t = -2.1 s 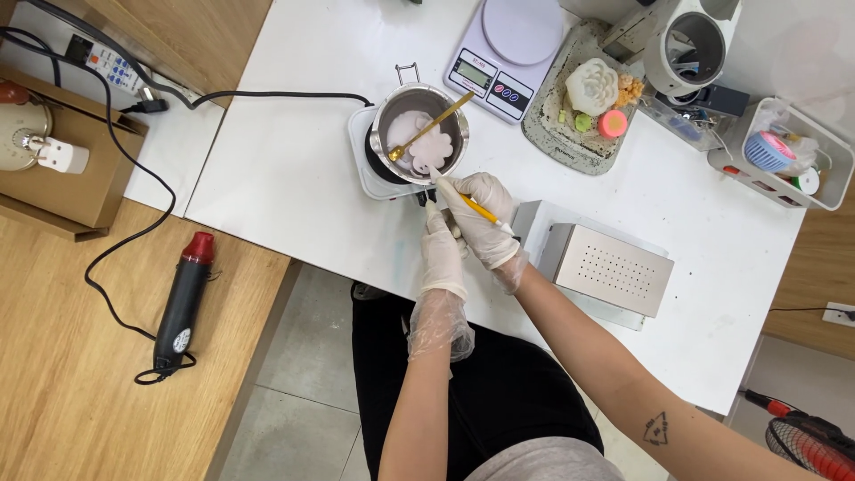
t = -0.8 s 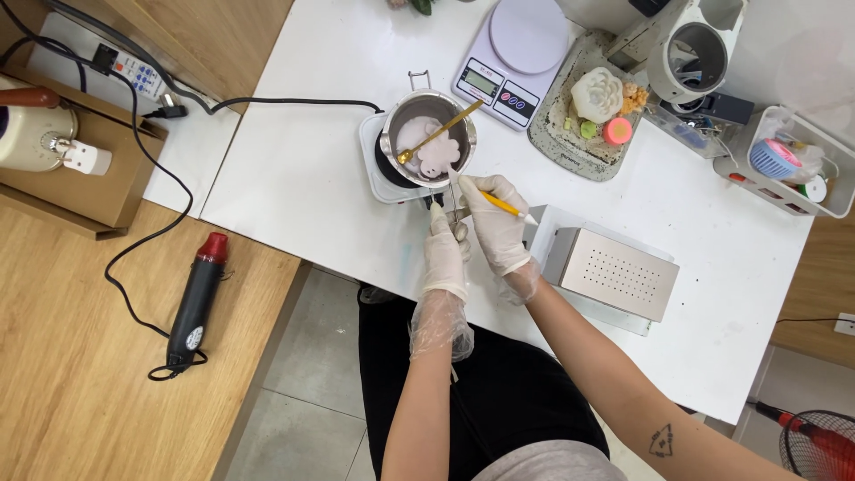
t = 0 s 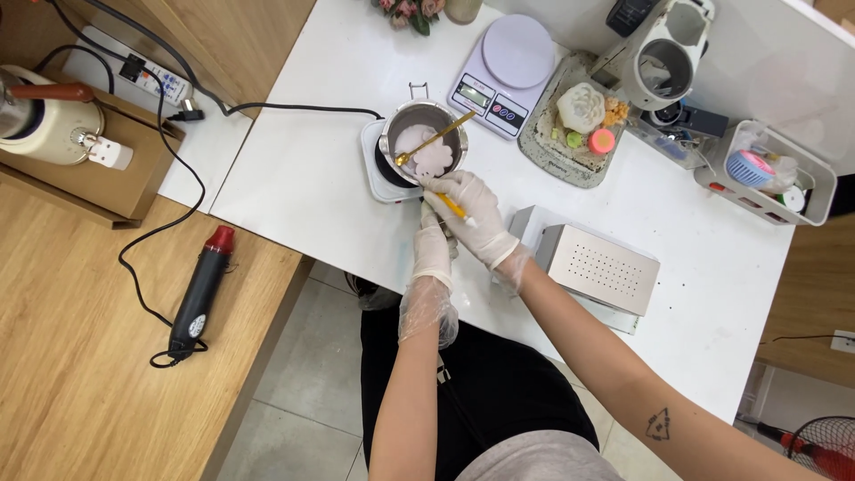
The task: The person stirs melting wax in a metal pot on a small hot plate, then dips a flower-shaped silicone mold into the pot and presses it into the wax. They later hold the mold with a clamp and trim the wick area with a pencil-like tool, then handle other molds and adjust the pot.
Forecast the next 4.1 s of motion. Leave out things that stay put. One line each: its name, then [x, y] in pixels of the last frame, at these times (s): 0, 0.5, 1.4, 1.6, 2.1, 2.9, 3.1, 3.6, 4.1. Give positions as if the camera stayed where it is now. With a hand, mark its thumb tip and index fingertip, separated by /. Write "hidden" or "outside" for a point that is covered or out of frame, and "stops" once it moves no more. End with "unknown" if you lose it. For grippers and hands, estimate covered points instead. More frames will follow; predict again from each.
small metal pot with wire handle: [423, 143] [414, 147] [413, 158] [410, 158] [404, 155] [413, 160] [414, 160] [416, 158] [408, 148]
yellow pencil-like craft tool: [452, 206] [456, 205] [430, 117] [432, 115] [419, 112] [427, 106] [423, 111] [424, 122] [442, 150]
left hand: [424, 201]/[450, 219] [414, 202]/[440, 218] [376, 187]/[386, 229] [373, 182]/[379, 228] [372, 181]/[377, 231] [375, 183]/[373, 234] [377, 180]/[374, 235] [379, 179]/[377, 236] [384, 189]/[399, 234]
right hand: [431, 199]/[428, 184] [434, 199]/[435, 185] [398, 126]/[395, 128] [399, 122]/[396, 125] [388, 118]/[390, 124] [394, 126]/[399, 128] [393, 121]/[398, 127] [397, 136]/[402, 142] [413, 164]/[408, 152]

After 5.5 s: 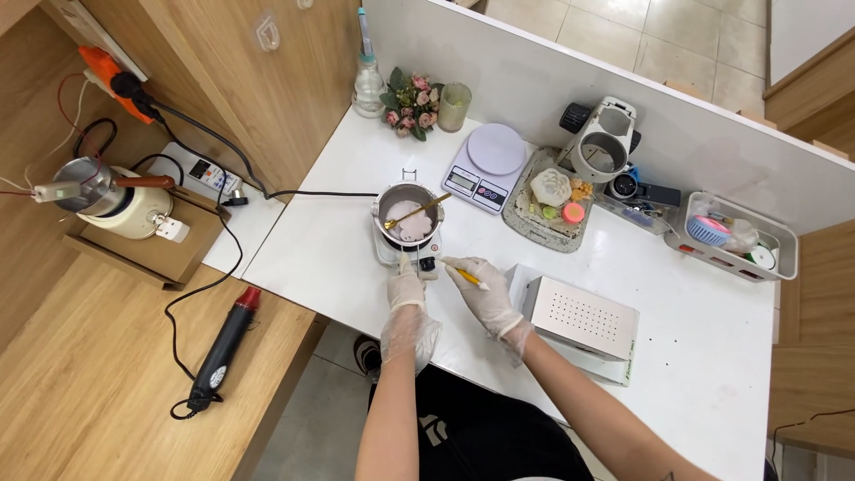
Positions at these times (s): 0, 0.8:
yellow pencil-like craft tool: [468, 277] [543, 311]
right hand: [449, 274]/[445, 263] [521, 305]/[514, 304]

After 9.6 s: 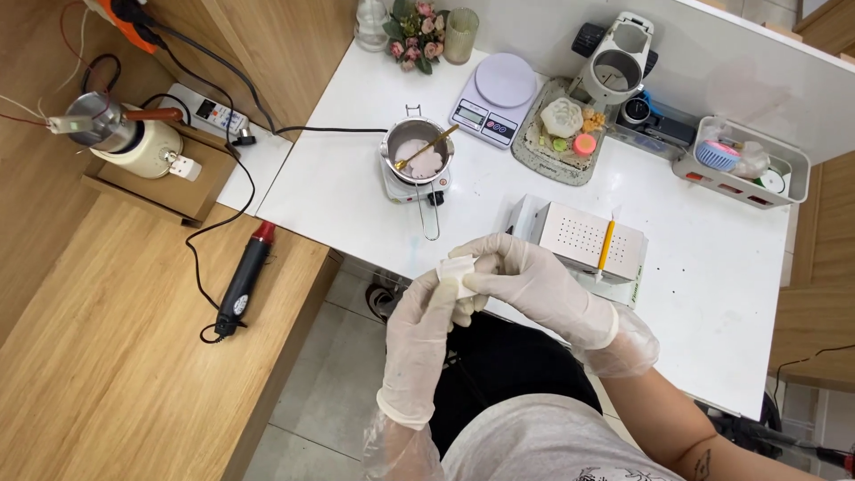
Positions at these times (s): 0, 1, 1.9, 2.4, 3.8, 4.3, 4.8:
small folded white tissue: [457, 275] [476, 292] [482, 274] [483, 274] [461, 331] [453, 326] [446, 322]
left hand: [453, 286]/[460, 268] [454, 275]/[470, 257] [473, 274]/[487, 259] [474, 284]/[488, 266] [445, 330]/[443, 308] unknown
right hand: [469, 277]/[457, 260] [483, 300]/[481, 281] [484, 301]/[488, 283] [483, 283]/[489, 278] [489, 301]/[482, 301] [477, 296]/[480, 303] [472, 301]/[485, 309]

